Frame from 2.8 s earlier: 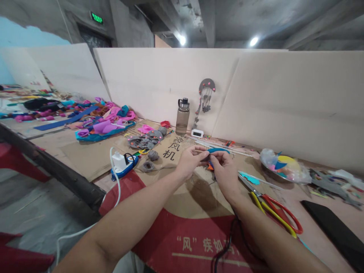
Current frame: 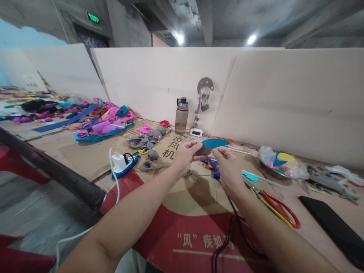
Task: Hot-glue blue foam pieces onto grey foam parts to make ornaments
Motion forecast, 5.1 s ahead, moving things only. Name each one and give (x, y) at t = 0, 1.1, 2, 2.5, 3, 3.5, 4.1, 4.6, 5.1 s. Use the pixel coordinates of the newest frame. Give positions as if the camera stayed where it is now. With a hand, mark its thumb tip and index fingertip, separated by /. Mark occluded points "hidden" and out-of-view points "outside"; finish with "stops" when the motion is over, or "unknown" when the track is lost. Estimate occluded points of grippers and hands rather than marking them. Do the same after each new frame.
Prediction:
blue and grey foam ornament with string: (209, 146) (206, 150) (205, 148) (205, 149) (204, 149) (190, 140) (190, 138) (190, 140) (192, 140)
blue hot glue gun: (213, 165) (213, 165) (213, 165) (213, 165) (213, 165) (213, 165) (208, 162) (219, 154) (219, 146)
left hand: (204, 143)/(202, 145) (206, 155)/(206, 151) (206, 151)/(203, 149) (205, 149)/(202, 153) (206, 150)/(201, 151) (191, 139)/(188, 142) (191, 138)/(188, 141) (192, 140)/(189, 141) (195, 142)/(190, 142)

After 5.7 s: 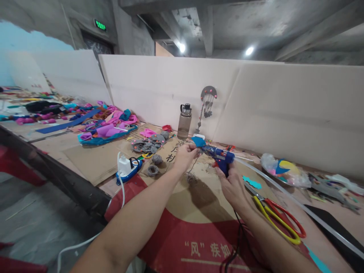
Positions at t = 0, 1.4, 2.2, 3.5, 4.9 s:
blue and grey foam ornament with string: (197, 145) (198, 144) (209, 151) (211, 158) (220, 160)
blue hot glue gun: (221, 157) hidden (217, 169) stops
left hand: (201, 150)/(197, 150) (201, 147)/(195, 147) (209, 156)/(208, 155) (213, 159)/(208, 159) (215, 158)/(212, 158)

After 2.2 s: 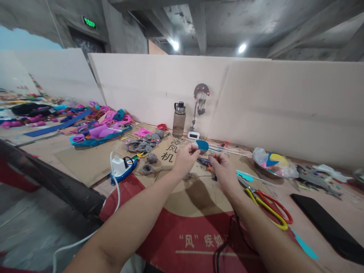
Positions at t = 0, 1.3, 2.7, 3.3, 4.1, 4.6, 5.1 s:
blue and grey foam ornament with string: (201, 147) (203, 154) (212, 155) (195, 142) (174, 135) (181, 138) (184, 142)
left hand: (202, 152)/(200, 152) (205, 154)/(201, 155) (208, 154)/(204, 153) (190, 140)/(187, 143) (170, 135)/(170, 136) (177, 138)/(176, 140) (180, 142)/(179, 144)
right hand: (208, 156)/(210, 157) (208, 159)/(210, 161) (210, 159)/(206, 156) (199, 167)/(197, 170) (196, 174)/(191, 183) (185, 184)/(183, 193) (192, 180)/(193, 183)

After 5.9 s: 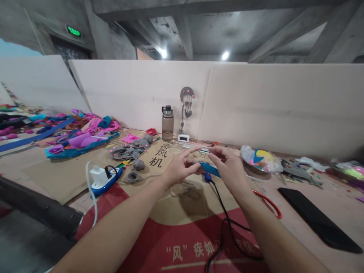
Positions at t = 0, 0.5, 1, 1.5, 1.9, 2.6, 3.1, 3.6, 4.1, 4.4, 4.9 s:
blue and grey foam ornament with string: (206, 168) (207, 182) (205, 177) (207, 181) (206, 175) (208, 177) (207, 179) (207, 179) (208, 182) (207, 170) (196, 151)
left hand: (202, 166)/(201, 148) (200, 173)/(208, 157) (199, 169)/(207, 155) (201, 172)/(208, 157) (200, 167)/(206, 153) (200, 169)/(207, 154) (200, 169)/(207, 155) (199, 169)/(207, 156) (201, 172)/(209, 158) (199, 163)/(205, 154) (192, 152)/(194, 151)
right hand: (209, 153)/(209, 150) (205, 158)/(206, 159) (211, 154)/(208, 154) (212, 158)/(211, 160) (211, 155)/(209, 157) (212, 155)/(210, 155) (213, 156)/(211, 156) (214, 155)/(213, 156) (210, 159)/(209, 159) (215, 154)/(214, 158) (193, 165)/(196, 158)

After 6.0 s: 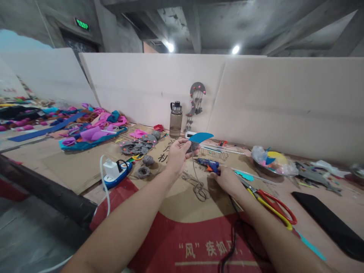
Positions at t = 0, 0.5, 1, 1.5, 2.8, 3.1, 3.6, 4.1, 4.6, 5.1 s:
blue and grey foam ornament with string: (197, 141) (193, 140) (193, 145) (191, 147) (193, 145) (193, 144) (192, 143) (194, 144) (206, 148) (206, 148)
blue hot glue gun: (211, 165) (223, 149) (229, 149) (218, 151) (214, 153) (215, 153) (216, 153) (212, 160) (214, 171) (214, 171)
left hand: (191, 141)/(187, 142) (188, 139)/(183, 141) (188, 145)/(184, 145) (190, 147)/(187, 147) (191, 146)/(189, 146) (190, 145)/(187, 145) (189, 143)/(185, 144) (190, 144)/(186, 144) (201, 151)/(199, 150) (201, 147)/(197, 149)
right hand: (213, 172)/(216, 174) (223, 162)/(223, 157) (220, 157)/(224, 154) (213, 160)/(212, 154) (212, 161)/(212, 151) (212, 161)/(213, 150) (213, 160)/(215, 149) (210, 164)/(213, 166) (203, 164)/(207, 159) (209, 158)/(207, 156)

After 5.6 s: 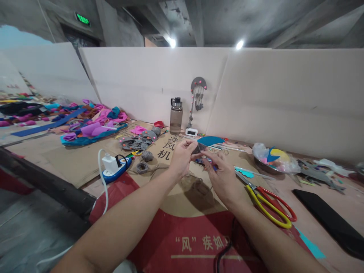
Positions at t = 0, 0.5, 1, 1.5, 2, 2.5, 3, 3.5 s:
blue and grey foam ornament with string: (205, 144) (208, 147) (209, 148) (209, 149) (210, 151) (210, 150) (207, 151) (205, 152)
left hand: (199, 141)/(195, 144) (202, 145)/(196, 146) (203, 145)/(199, 148) (203, 146)/(201, 149) (203, 147)/(201, 149) (207, 149)/(203, 152) (217, 161)/(215, 160) (206, 157)/(208, 156)
right hand: (203, 159)/(200, 152) (213, 151)/(210, 152) (213, 152)/(211, 153) (213, 152)/(211, 155) (212, 153)/(212, 156) (209, 155)/(210, 157) (211, 154)/(209, 157) (213, 154)/(215, 152)

